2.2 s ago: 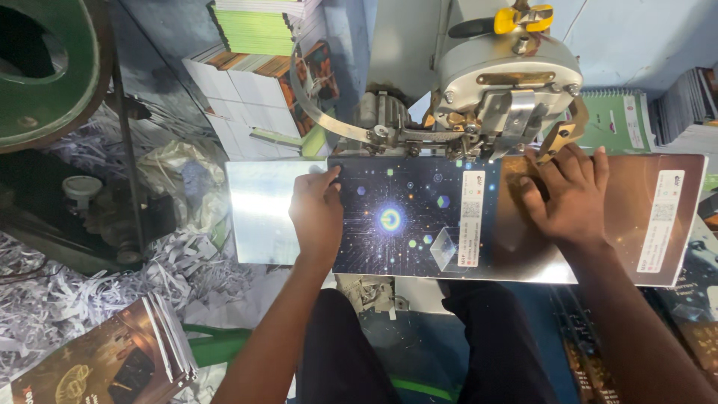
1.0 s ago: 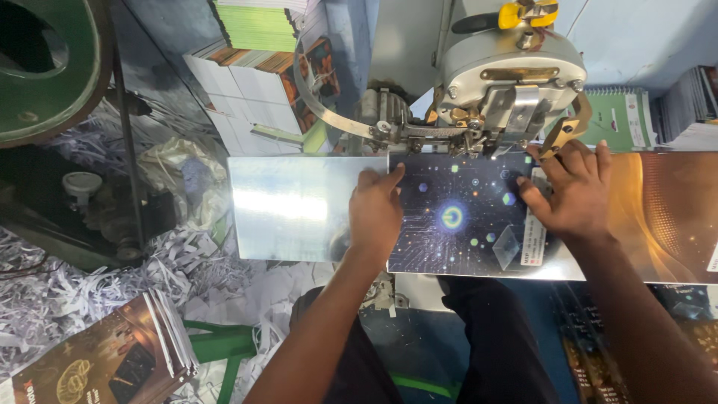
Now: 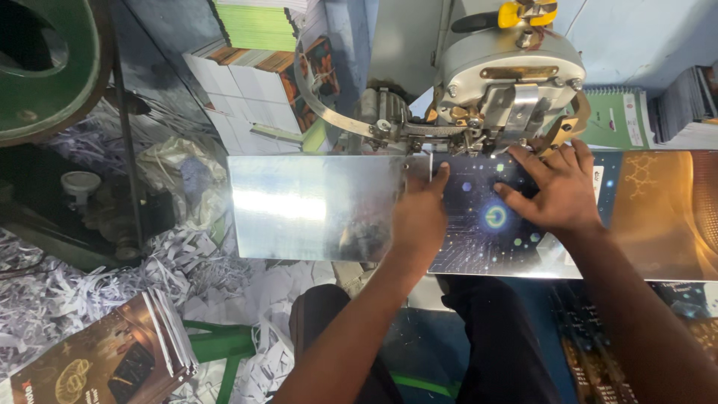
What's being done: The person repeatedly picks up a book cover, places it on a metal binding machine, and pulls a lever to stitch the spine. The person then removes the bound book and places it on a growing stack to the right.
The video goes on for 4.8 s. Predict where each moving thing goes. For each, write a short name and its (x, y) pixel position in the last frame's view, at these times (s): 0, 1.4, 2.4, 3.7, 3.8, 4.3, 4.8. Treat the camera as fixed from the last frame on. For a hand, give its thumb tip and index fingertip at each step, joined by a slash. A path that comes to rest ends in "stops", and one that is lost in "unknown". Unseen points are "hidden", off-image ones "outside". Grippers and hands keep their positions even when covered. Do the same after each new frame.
blue and brown glossy notebook: (613, 215) (661, 225) outside outside stops
left hand: (435, 200)/(446, 167) (457, 209)/(470, 173) (468, 213)/(469, 175) (471, 214)/(471, 174) (468, 216)/(467, 180) (424, 215)/(415, 210) (312, 240)/(303, 221)
right hand: (498, 193)/(514, 148) (663, 200)/(658, 151) outside outside outside (529, 207)/(533, 180) (399, 199)/(394, 169)

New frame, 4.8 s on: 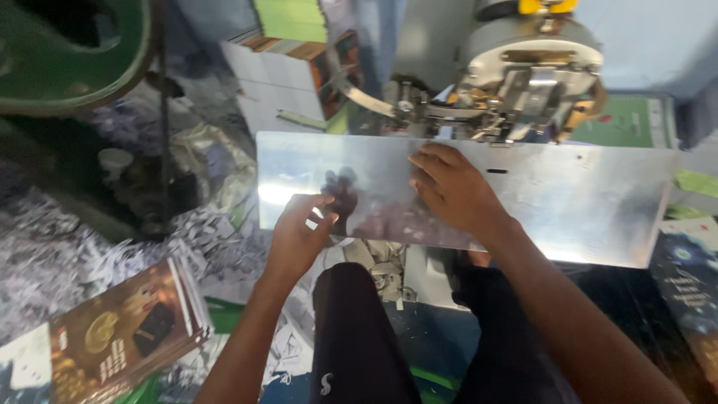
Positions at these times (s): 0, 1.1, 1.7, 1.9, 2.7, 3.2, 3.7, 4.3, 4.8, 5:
blue and brown glossy notebook: (62, 348) (43, 375) (50, 372) (63, 366) (102, 359) (211, 319) (256, 309) (328, 294) (345, 286) (355, 285)
left hand: (333, 219)/(326, 201) (180, 344)/(173, 322) (175, 336)/(165, 317) (190, 327)/(180, 311) (231, 339)/(216, 325) (267, 253)/(263, 242) (311, 249)/(307, 236) (385, 230)/(378, 219) (398, 229)/(390, 217) (386, 227)/(370, 219)
right hand: (417, 186)/(415, 158) (374, 178)/(370, 138) (290, 224)/(284, 199) (227, 266)/(243, 255) (250, 294)/(245, 283) (337, 268)/(329, 247) (395, 267)/(387, 247) (494, 271)/(499, 231) (499, 287)/(490, 299) (508, 289)/(498, 298)

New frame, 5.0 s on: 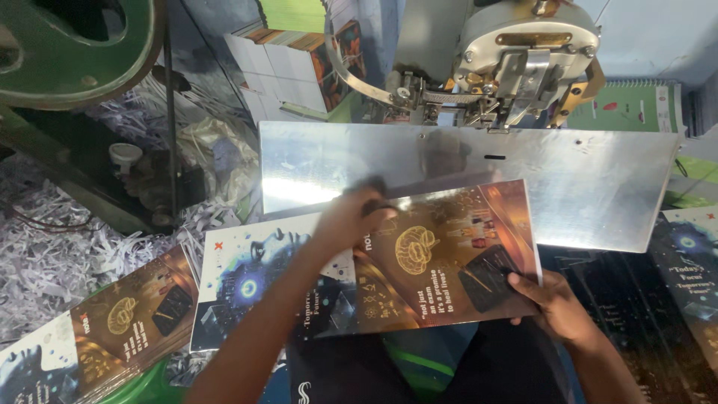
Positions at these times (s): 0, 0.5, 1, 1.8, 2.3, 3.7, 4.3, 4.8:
blue and brown glossy notebook: (361, 273) (389, 266) (397, 254) (348, 211) (290, 194) (294, 176) (349, 184) (365, 179)
left hand: (390, 218)/(374, 210) (260, 226)/(247, 230) (236, 297)/(230, 265) (148, 179)/(140, 164) (85, 155)/(82, 140) (177, 123)/(173, 119) (232, 130)/(227, 127) (245, 127)/(241, 124)
right hand: (514, 277)/(505, 287) (551, 281)/(541, 294) (562, 277)/(548, 287) (591, 180)/(540, 214) (502, 197)/(495, 212) (430, 160)/(439, 168) (492, 159)/(505, 172) (504, 160)/(516, 134)

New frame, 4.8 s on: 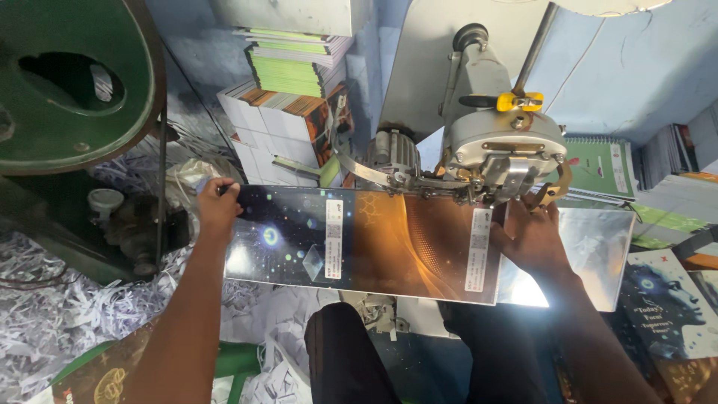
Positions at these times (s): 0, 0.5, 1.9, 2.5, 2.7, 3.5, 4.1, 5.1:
blue and brown glossy notebook: (359, 241) (368, 244) (416, 253) (428, 250) (439, 252) (470, 258) (504, 260) (553, 265)
left hand: (237, 185)/(232, 182) (247, 188)/(242, 185) (291, 196)/(285, 190) (304, 194)/(296, 189) (313, 196)/(305, 191) (332, 218)/(327, 209) (357, 228)/(361, 215) (400, 235)/(406, 218)
right hand: (493, 229)/(502, 204) (502, 233)/(508, 196) (558, 242)/(563, 205) (523, 220)/(539, 192) (512, 224)/(524, 200) (530, 228)/(549, 205) (516, 235)/(532, 217) (523, 236)/(530, 207)

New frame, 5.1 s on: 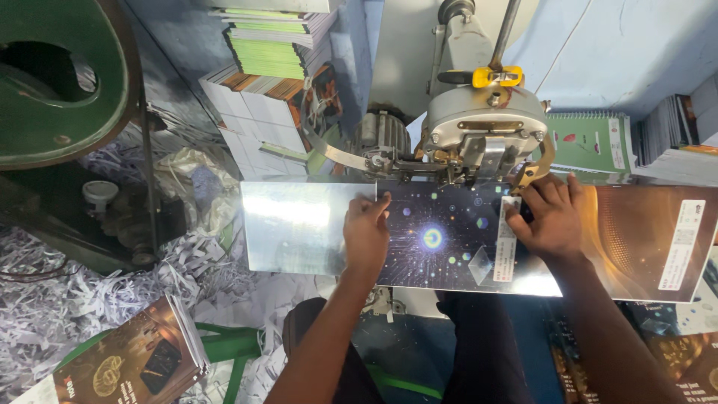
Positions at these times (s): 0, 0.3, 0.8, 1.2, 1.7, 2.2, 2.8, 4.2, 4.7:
blue and brown glossy notebook: (536, 240) (548, 244) (571, 243) (599, 244) (608, 246) (596, 246) (676, 272) outside (701, 330)
left hand: (382, 214)/(388, 196) (395, 216)/(401, 200) (410, 223)/(422, 199) (432, 232)/(444, 200) (441, 229)/(450, 202) (439, 233)/(450, 201) (457, 241)/(451, 205) (458, 247)/(453, 209) (453, 248)/(448, 206)
right hand: (507, 211)/(516, 182) (521, 216)/(533, 187) (485, 214)/(493, 186) (505, 216)/(509, 182) (514, 219)/(523, 191) (606, 228)/(577, 183) (703, 253)/(700, 227) (677, 349)/(702, 327) (664, 272)/(712, 234)

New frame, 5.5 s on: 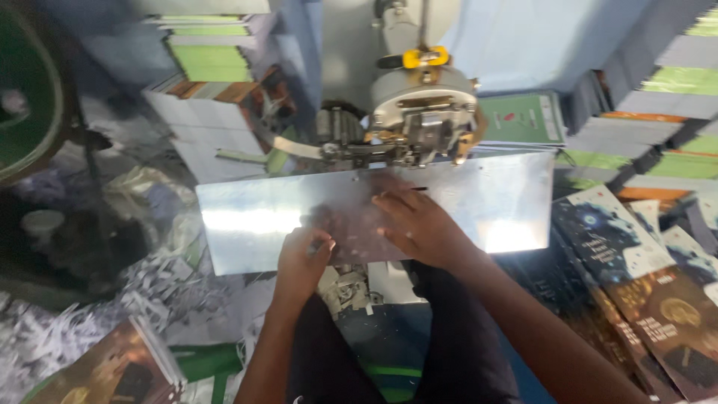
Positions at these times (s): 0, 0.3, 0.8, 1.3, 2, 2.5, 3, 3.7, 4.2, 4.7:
blue and brown glossy notebook: (99, 376) (99, 376) outside outside outside outside outside (262, 330) (288, 322) (302, 314)
left hand: (331, 245)/(323, 237) (267, 273)/(257, 257) (174, 379)/(146, 354) (169, 390)/(164, 376) (147, 384)/(132, 375) (174, 373)/(161, 360) (218, 339)/(205, 323) (294, 276)/(287, 261) (303, 271)/(296, 263) (223, 296)/(206, 306)
right hand: (383, 234)/(378, 199) (335, 237)/(324, 202) (314, 216)/(300, 188) (307, 222)/(292, 188) (225, 322)/(211, 293) (169, 333)/(180, 345) (248, 304)/(239, 291) (409, 261)/(398, 239) (440, 275)/(431, 273) (452, 280)/(443, 283)

